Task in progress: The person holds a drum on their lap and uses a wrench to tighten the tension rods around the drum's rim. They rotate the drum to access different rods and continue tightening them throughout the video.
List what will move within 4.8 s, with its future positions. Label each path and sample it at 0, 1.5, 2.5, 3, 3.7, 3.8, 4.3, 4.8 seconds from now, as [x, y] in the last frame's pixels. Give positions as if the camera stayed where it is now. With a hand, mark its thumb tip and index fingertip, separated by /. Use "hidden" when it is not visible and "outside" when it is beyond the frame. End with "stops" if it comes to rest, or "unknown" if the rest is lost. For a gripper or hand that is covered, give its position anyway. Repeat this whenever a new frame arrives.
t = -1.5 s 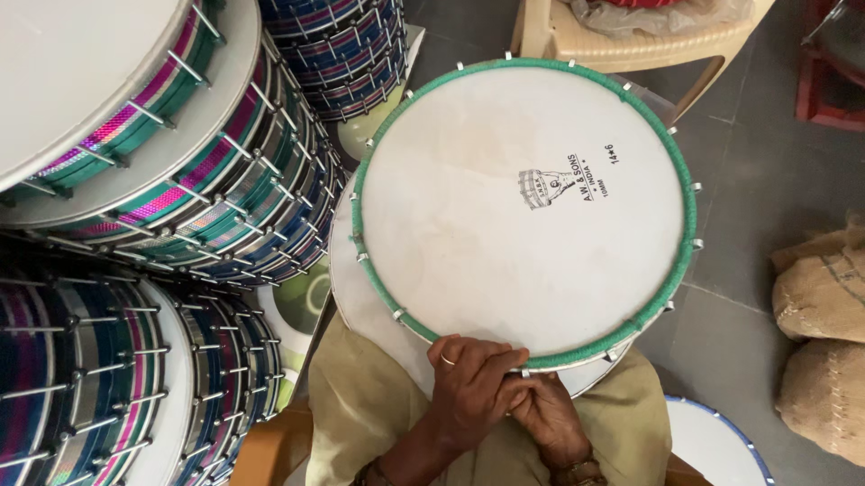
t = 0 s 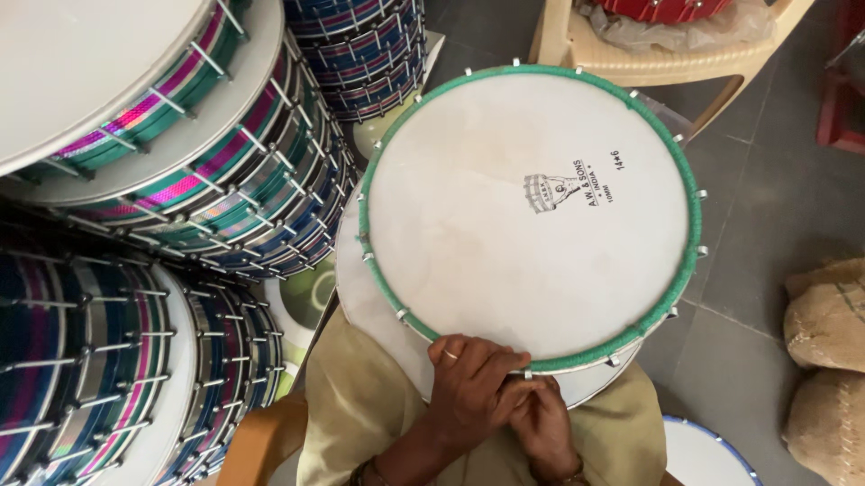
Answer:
green-rimmed drum with red rope: [530, 217] [530, 219] [547, 210] [532, 218] [501, 192] stops
left hand: [533, 379]/[522, 357] [519, 387]/[518, 352] [332, 227]/[332, 208] [357, 223]/[374, 198] [363, 282]/[373, 261] stops
right hand: [538, 379]/[531, 372] [559, 344]/[526, 347] [568, 342]/[539, 353] [572, 342]/[539, 347] [563, 348]/[547, 334] [568, 340]/[555, 330] [575, 334]/[570, 329] [559, 338]/[533, 337]

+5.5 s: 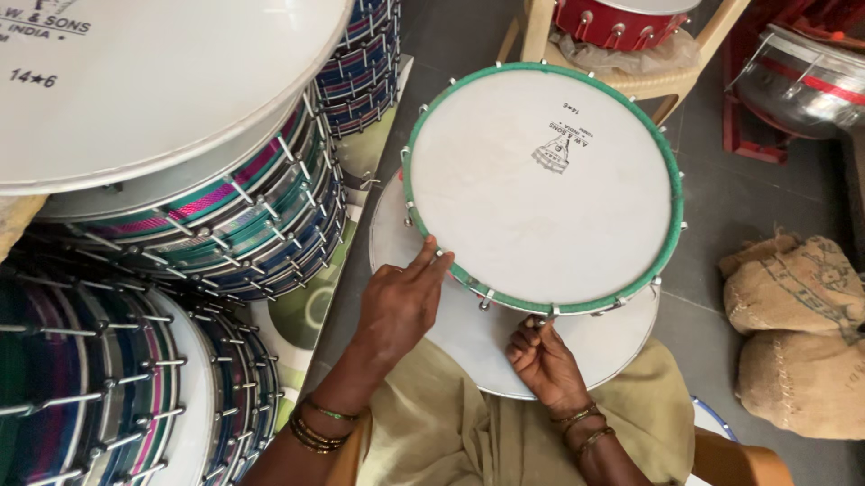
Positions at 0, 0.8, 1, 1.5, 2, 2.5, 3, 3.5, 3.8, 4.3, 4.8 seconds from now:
green-rimmed drum with red rope: [543, 188] [542, 189] [545, 189] [544, 189] [559, 193] stops
left hand: [437, 278]/[447, 256] [438, 278]/[446, 254] [450, 290]/[463, 265] [446, 288]/[469, 267] [469, 307]/[475, 263] [465, 298]/[478, 266] [447, 283]/[445, 275] [457, 293]/[451, 282] [467, 304]/[458, 296] [470, 305]/[463, 294] [424, 270]/[417, 262]
right hand: [551, 319]/[531, 327] [501, 322]/[489, 316] [496, 309]/[483, 306] [494, 308]/[482, 313] [563, 325]/[551, 332] [559, 327]/[530, 322] [515, 321]/[502, 319] [516, 316]/[502, 329] [532, 325]/[514, 330] [530, 325]/[518, 328] [580, 338]/[572, 333]

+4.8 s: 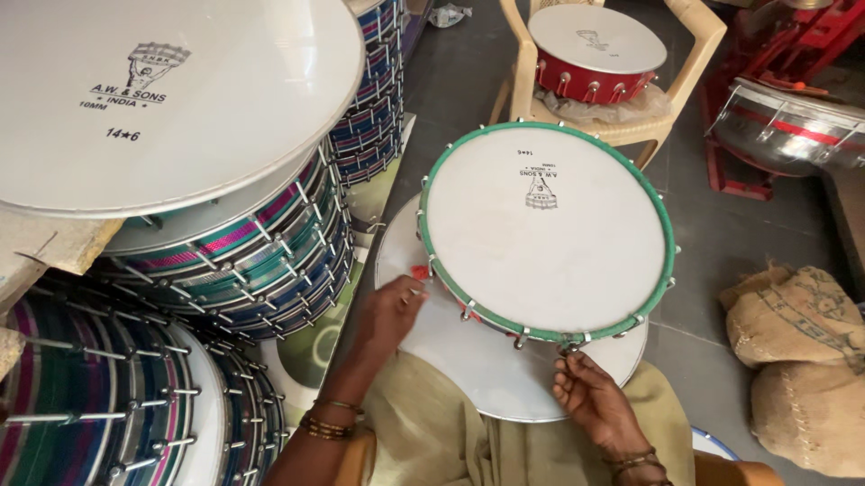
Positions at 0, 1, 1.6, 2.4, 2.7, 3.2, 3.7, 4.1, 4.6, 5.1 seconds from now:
green-rimmed drum with red rope: [547, 232] [537, 238] [537, 244] [554, 250] [541, 251] [522, 265] [530, 267] [532, 271] [562, 288] [581, 327]
left hand: [427, 298]/[420, 291] [424, 240]/[385, 232] [422, 243]/[414, 231] [446, 251]/[433, 261] [454, 293]/[434, 291] [481, 387]/[486, 366] [400, 244]/[402, 243] [399, 250]/[406, 252] [417, 314]/[430, 316] [431, 390]/[455, 381]
right hand: [574, 359]/[566, 355] [683, 283]/[655, 286] [666, 282]/[625, 281] [699, 276]/[647, 273] [690, 269]/[639, 269] [665, 276]/[630, 285] [672, 275]/[625, 282] [684, 280]/[638, 279] [737, 274]/[684, 265] [735, 240]/[715, 212]

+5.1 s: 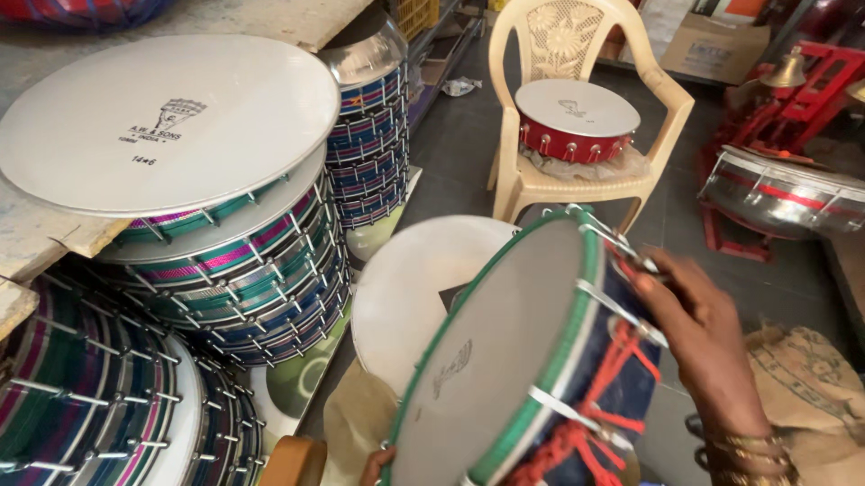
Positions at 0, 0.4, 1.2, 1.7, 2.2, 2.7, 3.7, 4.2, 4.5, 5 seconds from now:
green-rimmed drum with red rope: [534, 362] [526, 341] [523, 320] [527, 293] [541, 275] [540, 273] [529, 282] stops
steel open-ended wrench: hidden hidden hidden hidden hidden hidden [660, 311] [663, 302] [610, 303] [672, 309]
left hand: [402, 416]/[429, 413] [439, 428]/[465, 429] [489, 351]/[471, 268] [509, 244]/[497, 196] [517, 212]/[512, 174] [524, 205]/[516, 164] [520, 198]/[513, 153] [522, 196]/[518, 152] [532, 200]/[526, 152] [529, 201]/[524, 153]
right hand: [643, 282]/[636, 259] [575, 209]/[571, 199] [546, 169]/[541, 177] [595, 218]/[585, 216] [591, 354]/[598, 352] [586, 356]/[590, 360] [679, 296]/[685, 269] [694, 304]/[686, 296] [623, 311]/[620, 297] [650, 316]/[658, 302]

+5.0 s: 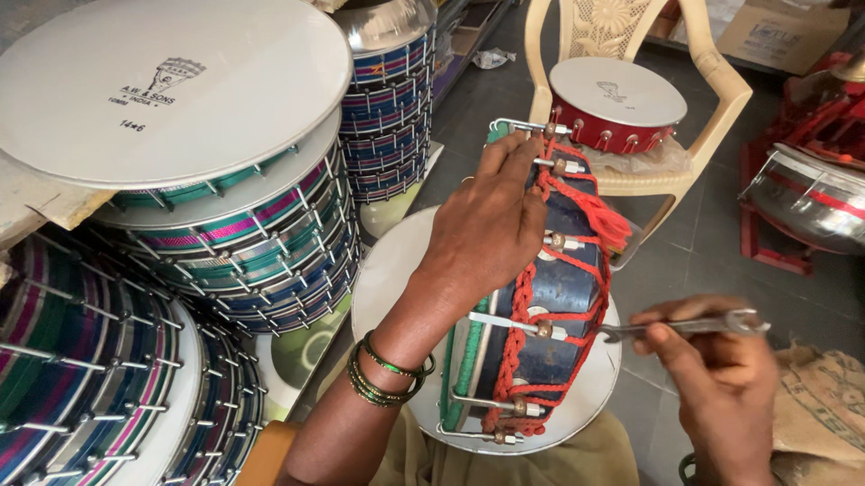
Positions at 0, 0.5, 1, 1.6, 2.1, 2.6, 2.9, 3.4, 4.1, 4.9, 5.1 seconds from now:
green-rimmed drum with red rope: [528, 283] [532, 286] [528, 285] [524, 281] [540, 308] [538, 300] [534, 296] [533, 307] [531, 301] [495, 284] [492, 279]
steel open-ended wrench: [683, 327] [716, 397] [642, 405] [599, 396] [637, 385] [606, 440] [597, 441] [569, 428] [591, 445] [583, 426] [568, 398]
left hand: [530, 195]/[529, 138] [541, 201]/[539, 143] [542, 209]/[536, 150] [542, 211]/[535, 146] [562, 277]/[591, 202] [561, 262]/[585, 190] [557, 258]/[577, 185] [562, 284]/[574, 195] [559, 282]/[591, 238] [508, 259]/[528, 210] [504, 254]/[521, 204]
right hand: [656, 333]/[667, 318] [740, 401]/[749, 355] [697, 412]/[640, 390] [598, 441]/[583, 417] [686, 401]/[693, 361] outside/[614, 471] [593, 468]/[590, 456] [586, 479]/[575, 469] [591, 445]/[585, 433] [598, 430]/[591, 426] [615, 402]/[614, 393]

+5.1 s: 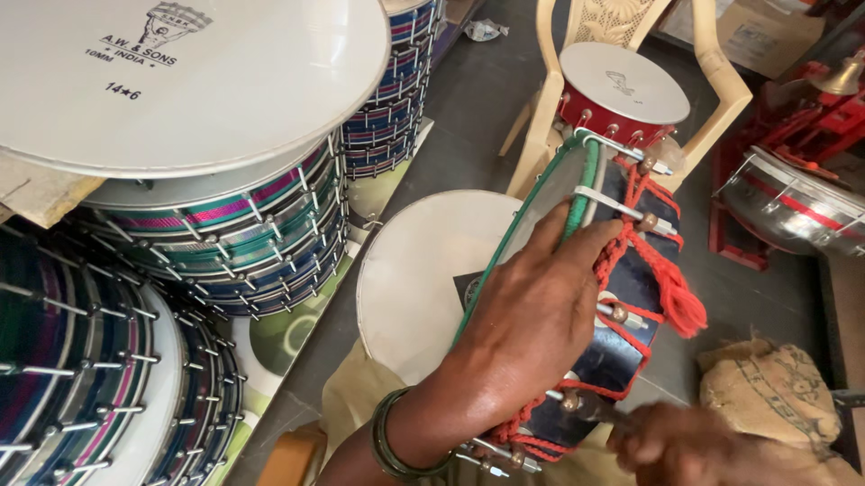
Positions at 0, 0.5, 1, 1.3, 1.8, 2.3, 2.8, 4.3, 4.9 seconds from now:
green-rimmed drum with red rope: [570, 302] [555, 296] [554, 298] [554, 298] [553, 300] [554, 298] [555, 297] [558, 299] [557, 303]
steel open-ended wrench: [630, 425] [625, 444] [663, 378] [618, 438] [712, 413] [650, 415] [621, 435] [614, 441] [614, 451]
left hand: [587, 275]/[611, 220] [573, 268]/[595, 216] [567, 269]/[586, 213] [569, 269]/[590, 215] [570, 272]/[591, 218] [566, 268]/[589, 215] [568, 268]/[588, 215] [570, 272]/[593, 218] [572, 279]/[595, 223]
right hand: [683, 433]/[686, 425] [646, 449]/[642, 447] [694, 381]/[704, 365] [642, 475]/[631, 466] [743, 394]/[764, 369] [673, 406]/[691, 395] [644, 464]/[633, 460] [625, 476]/[617, 469] [616, 471]/[616, 466]

